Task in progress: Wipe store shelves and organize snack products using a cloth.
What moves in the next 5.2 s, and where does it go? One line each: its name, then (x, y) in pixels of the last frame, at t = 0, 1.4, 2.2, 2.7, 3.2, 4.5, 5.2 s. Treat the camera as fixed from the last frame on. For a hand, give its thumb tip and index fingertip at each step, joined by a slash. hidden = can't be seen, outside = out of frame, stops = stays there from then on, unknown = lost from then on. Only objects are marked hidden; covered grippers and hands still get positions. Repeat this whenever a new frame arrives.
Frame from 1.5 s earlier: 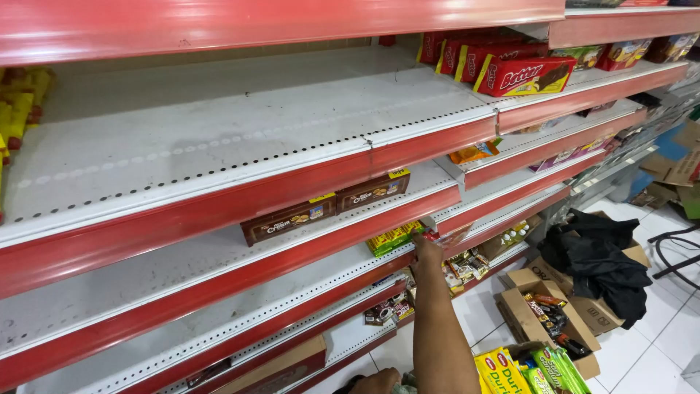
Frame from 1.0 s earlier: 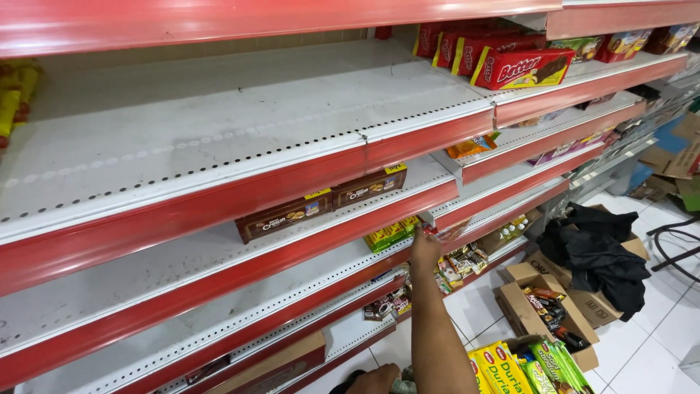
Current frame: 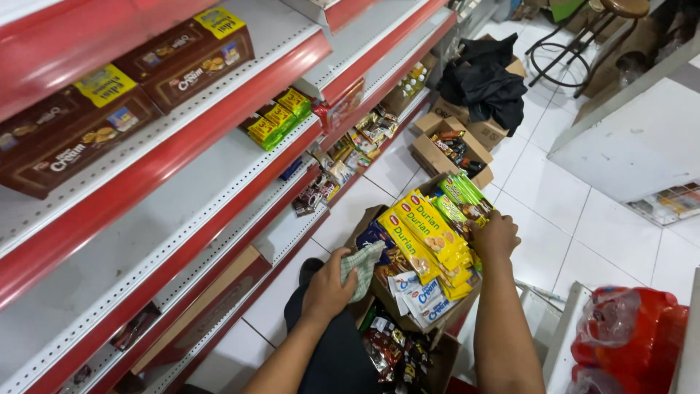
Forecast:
green checkered cloth: (362, 266) outside outside outside outside outside (272, 337)
green Sari Gandum biscuit pack: (467, 200) outside outside outside outside outside (261, 308)
left hand: (355, 268)/(347, 248) outside outside outside/(152, 393) outside/(209, 377) (220, 389)/(210, 358) (265, 337)/(243, 302)
right hand: (470, 223)/(490, 216) (243, 384)/(253, 348) outside outside outside (259, 393)/(247, 378) (320, 292)/(330, 285)

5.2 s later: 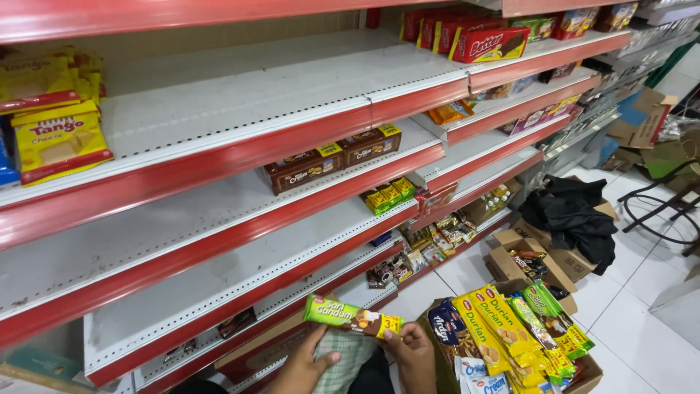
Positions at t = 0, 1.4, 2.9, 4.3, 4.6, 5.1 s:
green checkered cloth: (342, 360) (390, 321) (392, 318) (550, 363) (576, 343) (561, 315)
green Sari Gandum biscuit pack: (352, 317) (402, 198) hidden (403, 185) stops
green Sari Gandum biscuit pack: (556, 317) (556, 317) (556, 317) (556, 317) (556, 317) (537, 300)
left hand: (340, 355)/(327, 324) (380, 334)/(385, 319) (384, 332)/(385, 318) (448, 356)/(447, 352) (452, 347)/(450, 348) (456, 349)/(453, 350)
right hand: (390, 333)/(399, 332) (397, 200)/(401, 205) (384, 196)/(391, 186) (553, 333)/(566, 347) (585, 326)/(588, 322) (564, 319)/(564, 310)

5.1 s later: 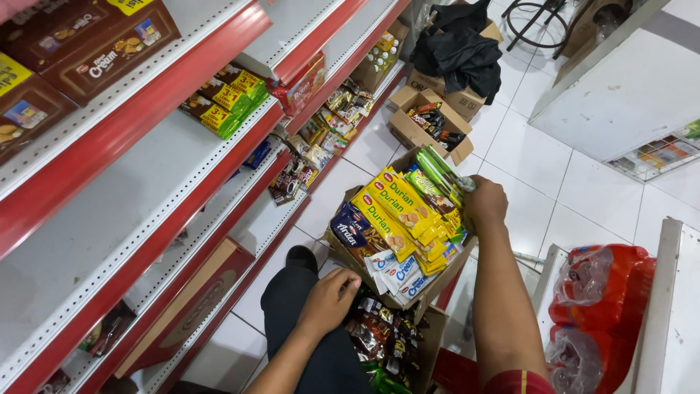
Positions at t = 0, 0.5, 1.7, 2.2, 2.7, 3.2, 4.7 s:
green checkered cloth: (466, 186) (473, 224) outside (210, 386) outside outside (290, 271)
green Sari Gandum biscuit pack: (442, 175) (450, 186) outside outside outside outside (214, 127)
left hand: (358, 281)/(357, 280) (358, 293)/(359, 287) outside/(161, 386) outside outside/(145, 386) outside (209, 115)/(191, 105)
right hand: (468, 190)/(468, 179) (472, 229)/(473, 212) outside (210, 375)/(212, 357) outside outside (296, 261)/(302, 246)

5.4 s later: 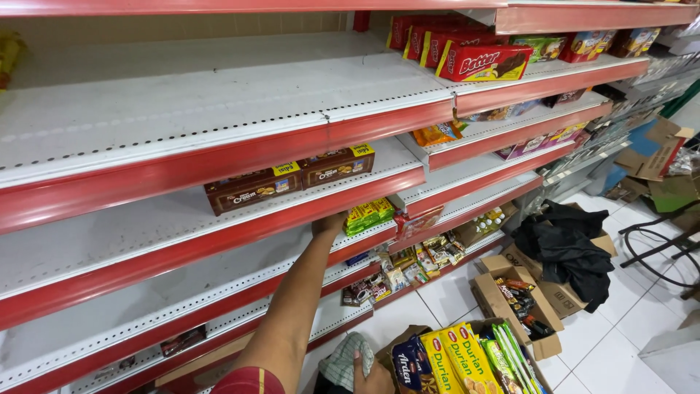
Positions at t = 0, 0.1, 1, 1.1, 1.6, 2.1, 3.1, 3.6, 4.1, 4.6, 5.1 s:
green checkered cloth: (347, 361) (347, 360) (404, 381) (406, 383) (404, 383) (344, 378) outside outside outside (298, 382) outside
green Sari Gandum biscuit pack: hidden hidden (517, 357) (515, 364) (519, 373) (383, 358) outside outside outside outside (218, 383)
left hand: (350, 207)/(337, 194) (348, 205)/(333, 195) outside/(392, 371) outside/(394, 370) outside/(397, 357) (335, 358)/(349, 359) outside outside/(241, 389) outside/(251, 387) outside/(243, 379) (197, 363)/(220, 355)
right hand: (357, 353)/(366, 348) (357, 352)/(366, 349) outside outside outside outside outside outside outside/(268, 385) outside/(300, 355) outside

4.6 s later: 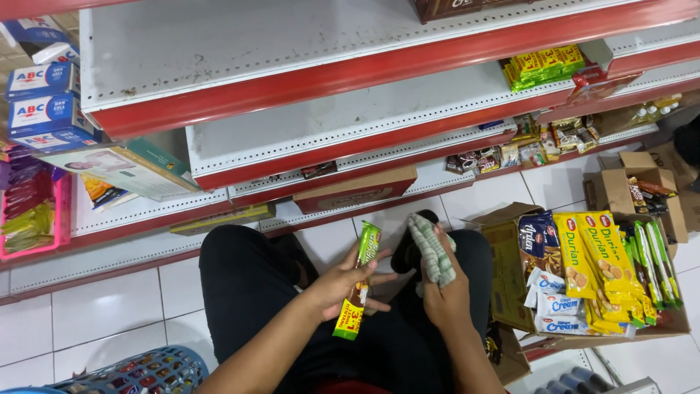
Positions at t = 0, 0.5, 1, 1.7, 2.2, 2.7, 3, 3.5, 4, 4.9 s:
green checkered cloth: (432, 251) (365, 282) (403, 232) (374, 302) (447, 276) (512, 246) (501, 230) (477, 245) (480, 235) (495, 233)
green Sari Gandum biscuit pack: (359, 281) (347, 230) (368, 274) (357, 226) (454, 216) (563, 229) (559, 199) (584, 105) (567, 86) (567, 66)
left hand: (374, 260)/(371, 233) (334, 210)/(345, 207) (362, 239)/(384, 242) (340, 215)/(337, 201) (442, 272)/(430, 200) (500, 237)/(500, 191) (486, 231)/(506, 221) (462, 239)/(475, 232) (465, 233)/(475, 225) (483, 233)/(491, 223)
right hand: (425, 260)/(437, 227) (365, 304)/(356, 273) (398, 243)/(397, 214) (372, 305)/(381, 265) (462, 284)/(451, 257) (567, 261)/(617, 253) (575, 236)/(572, 222) (581, 118)/(589, 111) (570, 99)/(568, 103) (538, 138)/(534, 140)

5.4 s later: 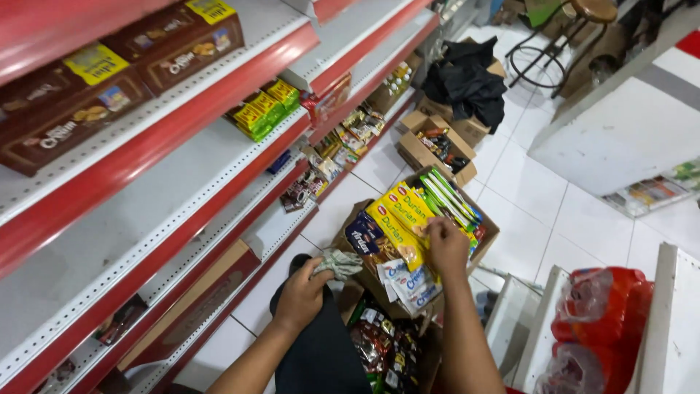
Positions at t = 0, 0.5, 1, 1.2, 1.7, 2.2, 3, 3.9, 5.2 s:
green checkered cloth: (339, 265) (339, 260) (320, 263) (281, 287) outside outside (247, 334) (221, 357) outside
green Sari Gandum biscuit pack: (443, 208) (448, 204) (367, 244) (249, 323) outside outside outside outside (210, 336)
left hand: (322, 280)/(331, 273) (330, 276)/(333, 269) (302, 277)/(310, 265) (239, 318)/(257, 299) outside outside outside/(162, 392) outside/(185, 370) outside/(242, 364)
right hand: (434, 222)/(432, 220) (460, 215)/(470, 209) (390, 277)/(384, 261) (289, 353)/(283, 341) outside/(238, 351) outside/(233, 380) (264, 356)/(252, 328) (234, 373)/(211, 353) (266, 386)/(239, 354)

